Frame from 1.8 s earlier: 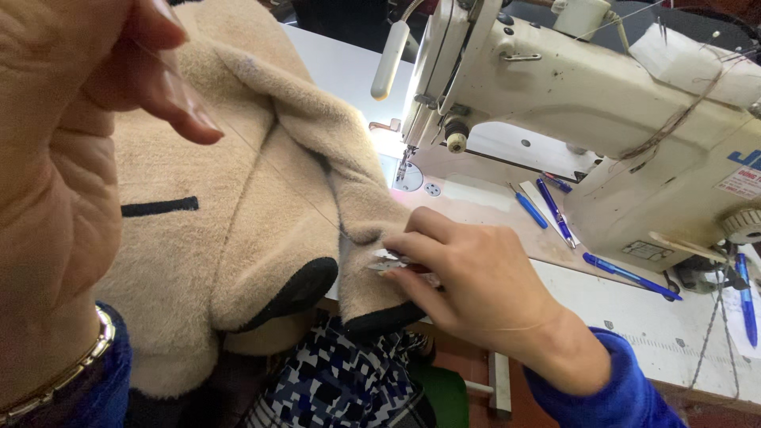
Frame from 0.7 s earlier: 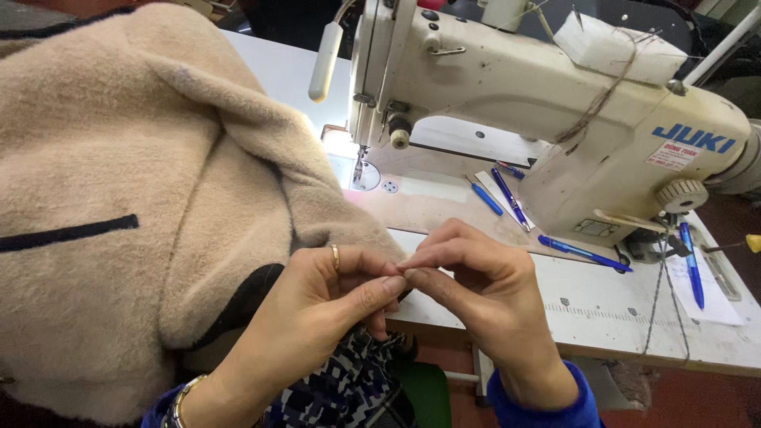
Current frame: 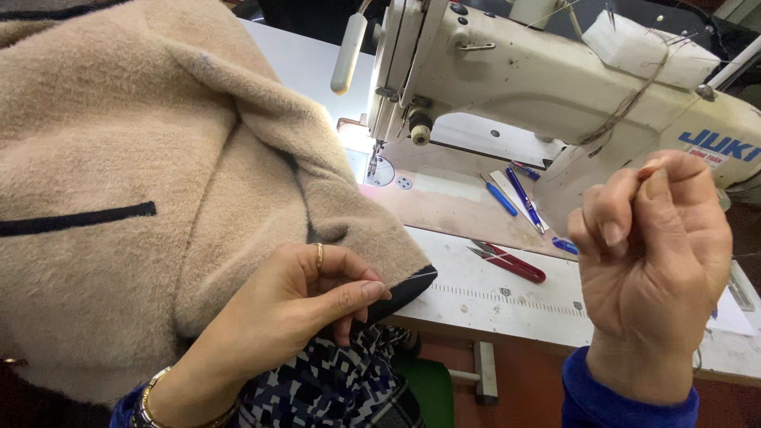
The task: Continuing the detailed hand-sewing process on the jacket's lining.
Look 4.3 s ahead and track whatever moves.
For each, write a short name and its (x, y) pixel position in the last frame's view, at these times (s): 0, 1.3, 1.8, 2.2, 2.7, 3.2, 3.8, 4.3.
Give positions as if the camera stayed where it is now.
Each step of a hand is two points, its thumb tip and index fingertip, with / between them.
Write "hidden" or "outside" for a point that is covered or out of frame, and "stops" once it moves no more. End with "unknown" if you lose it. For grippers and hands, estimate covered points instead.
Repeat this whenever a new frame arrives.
hand-sewing needle with thread: (642, 178) (497, 227) (477, 257) (452, 273) (428, 280) (449, 271) (444, 271) (468, 259)
left hand: (382, 291)/(383, 303) (421, 317)/(419, 307) (435, 318)/(433, 271) (448, 306)/(440, 308) (418, 266)/(429, 258) (424, 285)/(410, 291) (425, 289)/(389, 304) (401, 290)/(372, 305)
right hand: (654, 174)/(652, 174) (480, 252)/(484, 260) (472, 264)/(477, 276) (460, 269)/(465, 279) (436, 288)/(438, 293) (457, 265)/(468, 283) (453, 268)/(466, 286) (476, 260)/(485, 274)

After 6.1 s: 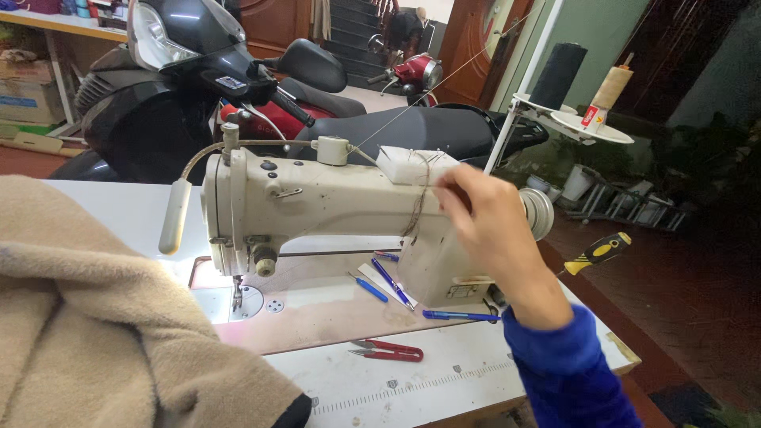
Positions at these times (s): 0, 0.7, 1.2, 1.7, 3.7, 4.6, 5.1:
beige fleece jacket with black trim: (83, 327) outside outside outside (54, 402) (24, 352) outside
blue seam ripper: (371, 289) (371, 289) (371, 289) (371, 289) (371, 289) (364, 282) (310, 327)
right hand: (439, 191)/(436, 191) (385, 244)/(386, 231) outside/(270, 405) outside (394, 412)/outside (369, 299)/(367, 297) (318, 337)/(301, 326)

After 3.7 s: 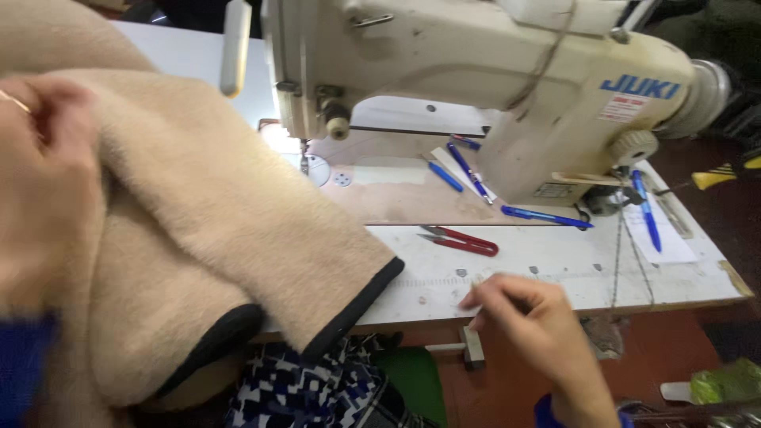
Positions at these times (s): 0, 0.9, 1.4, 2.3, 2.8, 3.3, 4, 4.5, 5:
beige fleece jacket with black trim: (149, 226) (114, 177) (68, 156) (80, 150) (84, 147) (89, 142) stops
blue seam ripper: (445, 176) (440, 159) (388, 195) (316, 167) (317, 164) (323, 175) (325, 171) (319, 167) (320, 178)
left hand: (113, 125)/(120, 109) (274, 194)/(276, 170) (267, 183)/(279, 165) (248, 143)/(255, 171) (262, 170)/(255, 173) (260, 146)/(251, 155) (264, 162)/(258, 153) (258, 150)/(262, 170) (267, 160)/(265, 173)
right hand: (472, 289)/(460, 308) (443, 178)/(441, 176) (393, 204)/(375, 190) (293, 165)/(290, 176) (297, 164)/(288, 161) (292, 173)/(286, 157) (299, 162)/(290, 153) (298, 160)/(287, 148) (294, 166)/(280, 151)

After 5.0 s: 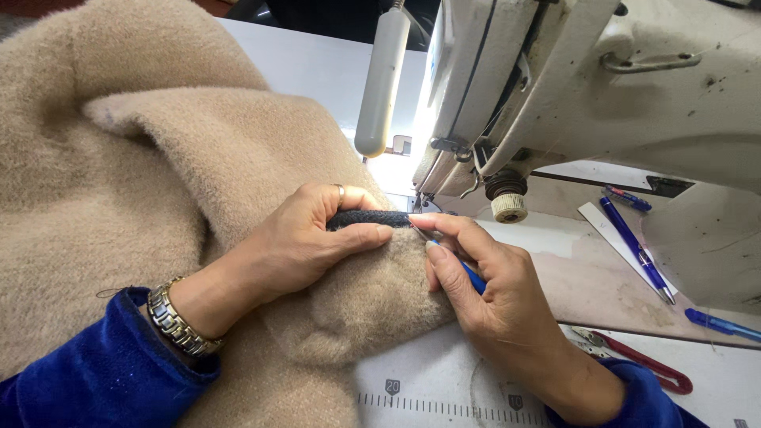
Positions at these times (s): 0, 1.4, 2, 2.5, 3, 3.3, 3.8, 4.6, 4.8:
blue seam ripper: (461, 267) (467, 275) (471, 253) (470, 263) (447, 285) (450, 284) (462, 282) (463, 275) (465, 274)
left hand: (390, 232)/(383, 245) (362, 211)/(373, 233) (390, 242)/(393, 221) (338, 215)/(356, 219) (368, 197)/(361, 208) (375, 218)/(372, 195) (384, 212)/(357, 248) (391, 214)/(360, 246) (393, 215)/(370, 250)
right hand: (432, 254)/(412, 224) (431, 253)/(411, 223) (433, 257)/(437, 237) (438, 275)/(445, 264) (423, 291)/(425, 273) (420, 288)/(428, 286) (427, 288)/(431, 275) (430, 253)/(421, 246) (432, 250)/(422, 245)

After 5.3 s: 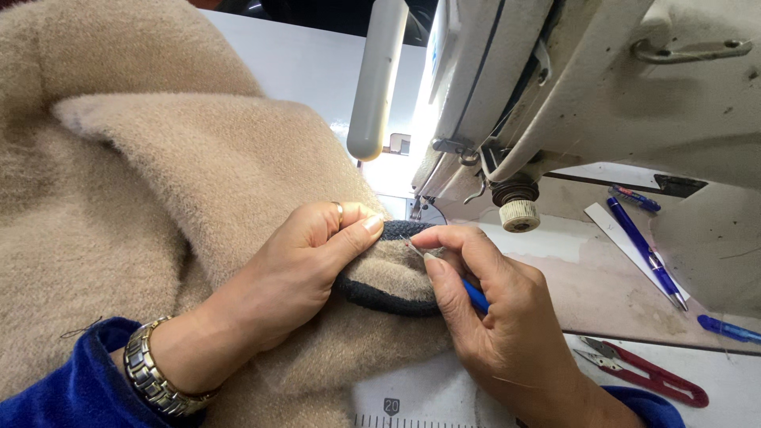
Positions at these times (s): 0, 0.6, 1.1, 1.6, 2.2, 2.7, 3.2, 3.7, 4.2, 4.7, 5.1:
beige fleece jacket with black trim: (176, 216) (177, 217) (177, 217) (175, 220) (173, 228) (174, 231) stops
blue seam ripper: (471, 291) (466, 291) (467, 290) (464, 287) (481, 283) (473, 276) (445, 242) (436, 249) (426, 238) (442, 267) (456, 291)
left hand: (388, 223)/(370, 261) (387, 223)/(367, 263) (388, 223)/(371, 262) (391, 227)/(369, 267) (378, 243)/(401, 228) (394, 265)/(413, 240) (385, 267)/(408, 246) (385, 275)/(387, 236) (385, 260)/(392, 249) (377, 254)/(399, 251) (377, 247)/(401, 244)
right hand: (431, 267)/(417, 251) (424, 274)/(417, 251) (428, 269)/(418, 249) (426, 268)/(417, 248) (439, 260)/(426, 241) (426, 258)/(400, 231) (420, 262)/(407, 236) (412, 264)/(402, 250) (417, 262)/(402, 246) (431, 277)/(414, 258) (420, 284)/(422, 281)

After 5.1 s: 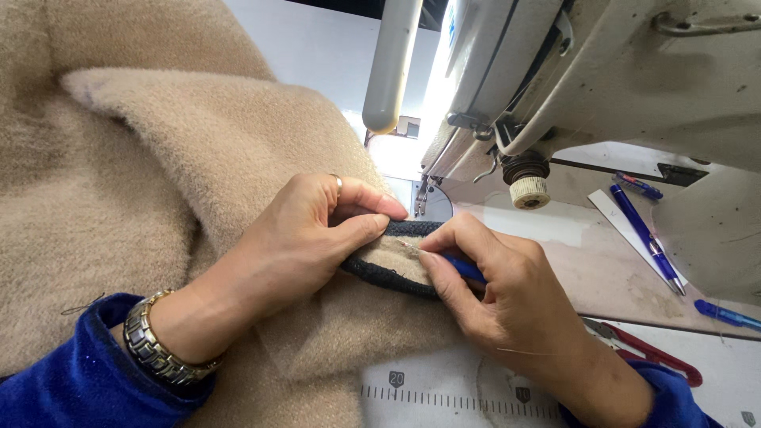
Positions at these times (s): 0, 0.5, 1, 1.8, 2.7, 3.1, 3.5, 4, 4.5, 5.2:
left hand: (385, 223)/(407, 222) (385, 224)/(406, 224) (378, 225)/(412, 222) (390, 230)/(415, 206) (393, 230)/(417, 208) (389, 218)/(413, 211) (389, 218)/(409, 211) (393, 217)/(409, 208) stops
right hand: (426, 259)/(428, 256) (429, 259)/(429, 255) (425, 257)/(428, 254) (432, 247)/(430, 233) (431, 251)/(429, 243) (430, 254)/(427, 245) (430, 256)/(429, 245) (431, 257)/(429, 245) (428, 254)/(425, 244) (434, 257)/(432, 249)

